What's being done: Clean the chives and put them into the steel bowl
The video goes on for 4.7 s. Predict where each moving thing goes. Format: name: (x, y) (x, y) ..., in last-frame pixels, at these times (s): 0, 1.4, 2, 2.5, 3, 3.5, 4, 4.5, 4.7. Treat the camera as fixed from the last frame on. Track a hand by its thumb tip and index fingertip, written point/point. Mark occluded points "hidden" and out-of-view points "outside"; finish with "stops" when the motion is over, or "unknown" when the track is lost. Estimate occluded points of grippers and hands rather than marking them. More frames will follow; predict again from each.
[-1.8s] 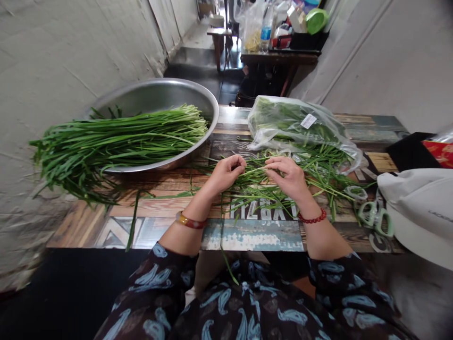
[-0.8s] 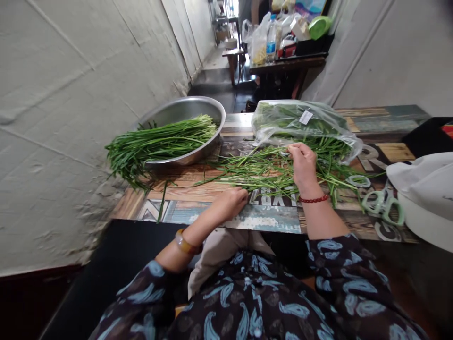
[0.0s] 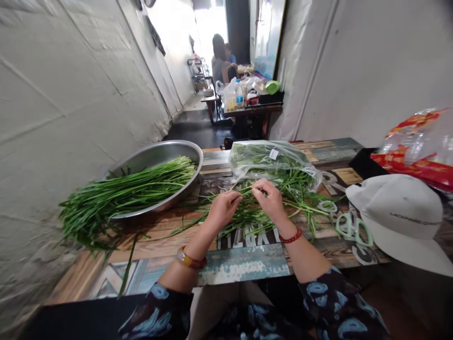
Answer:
pile of chive trimmings: (262, 210) (262, 210) (262, 210) (243, 213) (251, 212) (260, 212) (251, 215) (249, 217) (247, 208)
single chive stalk: (244, 192) (236, 200) (203, 192) (197, 192) (205, 192) (226, 200) (225, 199) (209, 192) (207, 189)
left hand: (241, 197)/(241, 200) (234, 200)/(234, 209) (207, 183)/(210, 189) (202, 186)/(207, 186) (209, 188)/(214, 190) (231, 200)/(235, 204) (231, 199)/(234, 204) (216, 188)/(219, 192) (215, 187)/(218, 190)
right hand: (256, 189)/(254, 194) (243, 196)/(239, 198) (253, 191)/(247, 191) (240, 208)/(236, 205) (227, 203)/(226, 199) (282, 200)/(285, 184) (261, 211)/(256, 200) (257, 249)/(253, 211) (244, 218)/(235, 203)

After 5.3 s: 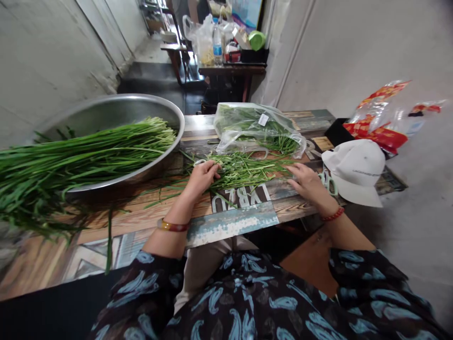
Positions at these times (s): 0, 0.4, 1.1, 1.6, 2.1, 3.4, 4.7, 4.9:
clear plastic bag: (258, 129) (258, 129) (258, 129) (258, 129) (266, 129) (271, 121) (262, 120) (262, 123)
pile of chive trimmings: (248, 171) (250, 175) (255, 175) (256, 182) stops
single chive stalk: (214, 167) (222, 169) (194, 153) (201, 157) (186, 143) hidden hidden hidden
left hand: (221, 166)/(222, 171) (231, 168)/(232, 173) (203, 152)/(205, 156) (207, 155)/(211, 161) (185, 144)/(189, 149) (228, 105)/(228, 110) (221, 115)/(227, 117) (217, 116)/(222, 118)
right hand: (289, 177)/(285, 167) (262, 162)/(258, 156) (238, 188)/(221, 185) (243, 150)/(238, 150) (235, 135)/(233, 129) (246, 135)/(242, 125) unknown

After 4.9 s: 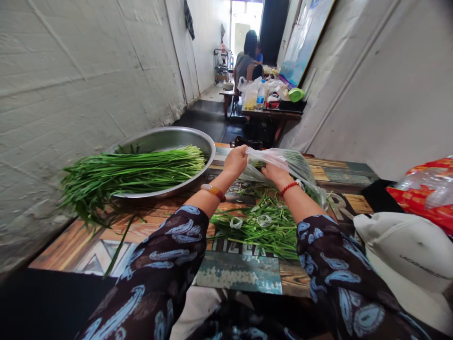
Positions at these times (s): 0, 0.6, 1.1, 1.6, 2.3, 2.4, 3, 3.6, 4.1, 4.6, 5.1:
clear plastic bag: (285, 170) (292, 173) (289, 174) (286, 174) (286, 176) (289, 177) (275, 166) (282, 170) (288, 172) stops
bundle of chives: (287, 168) (288, 173) (288, 175) (282, 178) (289, 186) (295, 191) (331, 186) (315, 182) (253, 196) (242, 224) (199, 214)
clear plastic wrap strip: hidden hidden hidden hidden hidden hidden (351, 188) (408, 204) (331, 201) (280, 217) (265, 194)
pile of chive trimmings: (262, 227) (262, 227) (262, 227) (262, 227) (262, 227) (262, 227) (262, 227) (295, 233) (286, 224) (314, 216) (314, 216)
left hand: (245, 155)/(249, 156) (248, 170)/(248, 166) (246, 170)/(247, 168) (242, 174)/(250, 171) (246, 172)/(251, 166) (246, 180)/(247, 165) (263, 197)/(263, 191) (262, 246)/(270, 229) (264, 252)/(276, 236) (267, 238)/(259, 188) (225, 211)/(235, 181)
right hand: (263, 168)/(258, 157) (268, 170)/(272, 164) (267, 179)/(268, 166) (278, 182)/(270, 169) (283, 193)/(273, 183) (289, 198)/(277, 186) (352, 199)/(382, 178) (443, 217)/(399, 190) (351, 204)/(330, 192) (297, 228)/(296, 204) (277, 198)/(272, 193)

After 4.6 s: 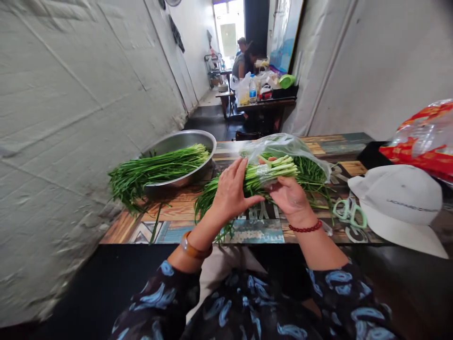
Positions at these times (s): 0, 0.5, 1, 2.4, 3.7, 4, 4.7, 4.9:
bundle of chives: (239, 186) (206, 184) (217, 190) (218, 196) (216, 193) (216, 192) stops
clear plastic wrap strip: (264, 174) (253, 165) (252, 172) (260, 186) (268, 182) (280, 170) (261, 171) (257, 171)
left hand: (261, 196)/(247, 158) (227, 184)/(231, 159) (252, 179)/(245, 153) (252, 193)/(249, 183) (248, 187)/(247, 179) (247, 190)/(249, 181) (241, 180)/(239, 169) (243, 182)/(241, 171)
right hand: (276, 178)/(275, 163) (265, 165)/(262, 163) (256, 167)/(259, 169) (269, 166)/(270, 168) (284, 156)/(288, 159) (316, 155)/(320, 156) (275, 163)/(277, 163) (252, 182)/(256, 174)

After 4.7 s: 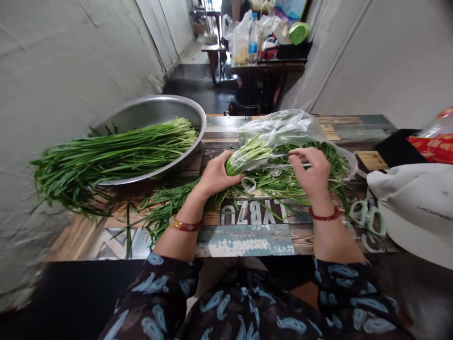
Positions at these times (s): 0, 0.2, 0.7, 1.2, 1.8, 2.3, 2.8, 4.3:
bundle of chives: (202, 187) (202, 189) (208, 190) (203, 184) (203, 188) (206, 191) (216, 188) (208, 178)
clear plastic wrap strip: (263, 161) (259, 160) (293, 171) (297, 174) (286, 176) (286, 175) (300, 193) (300, 193)
left hand: (241, 175)/(238, 159) (243, 177)/(241, 162) (246, 187)/(249, 173) (236, 168)/(230, 155) (244, 178)/(242, 162) (244, 184)/(236, 152) (217, 199)/(217, 173) (233, 213)/(236, 206)
right hand: (291, 156)/(291, 155) (255, 179)/(261, 167) (308, 154)/(304, 160) (345, 141)/(335, 149) (273, 179)/(272, 178) (278, 168)/(275, 158) (258, 192)/(253, 171) (283, 167)/(280, 165)

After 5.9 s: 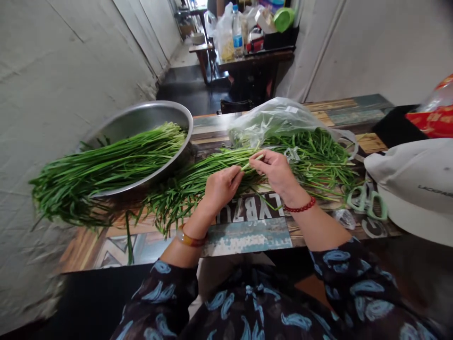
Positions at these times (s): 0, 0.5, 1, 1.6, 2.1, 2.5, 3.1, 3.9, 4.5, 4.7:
small handful of chive stalks: (243, 167) (238, 173) (234, 169) (230, 166) (222, 168) (230, 175) (230, 173) (239, 178) (224, 170) (226, 172)
left hand: (242, 174)/(238, 182) (237, 176)/(237, 179) (233, 173)/(237, 173) (231, 170)/(233, 176) (230, 169)/(232, 170) (241, 178)/(241, 180) (238, 177)/(235, 185) (245, 189)/(243, 188) (235, 175)/(231, 182) (236, 176)/(231, 184)
right hand: (248, 161)/(250, 161) (245, 166)/(246, 165) (273, 142)/(269, 153) (267, 148)/(263, 154) (254, 168)/(254, 169) (245, 169)/(249, 174) (263, 151)/(263, 159) (261, 154)/(257, 152) (259, 155)/(254, 163) (250, 165)/(246, 167)

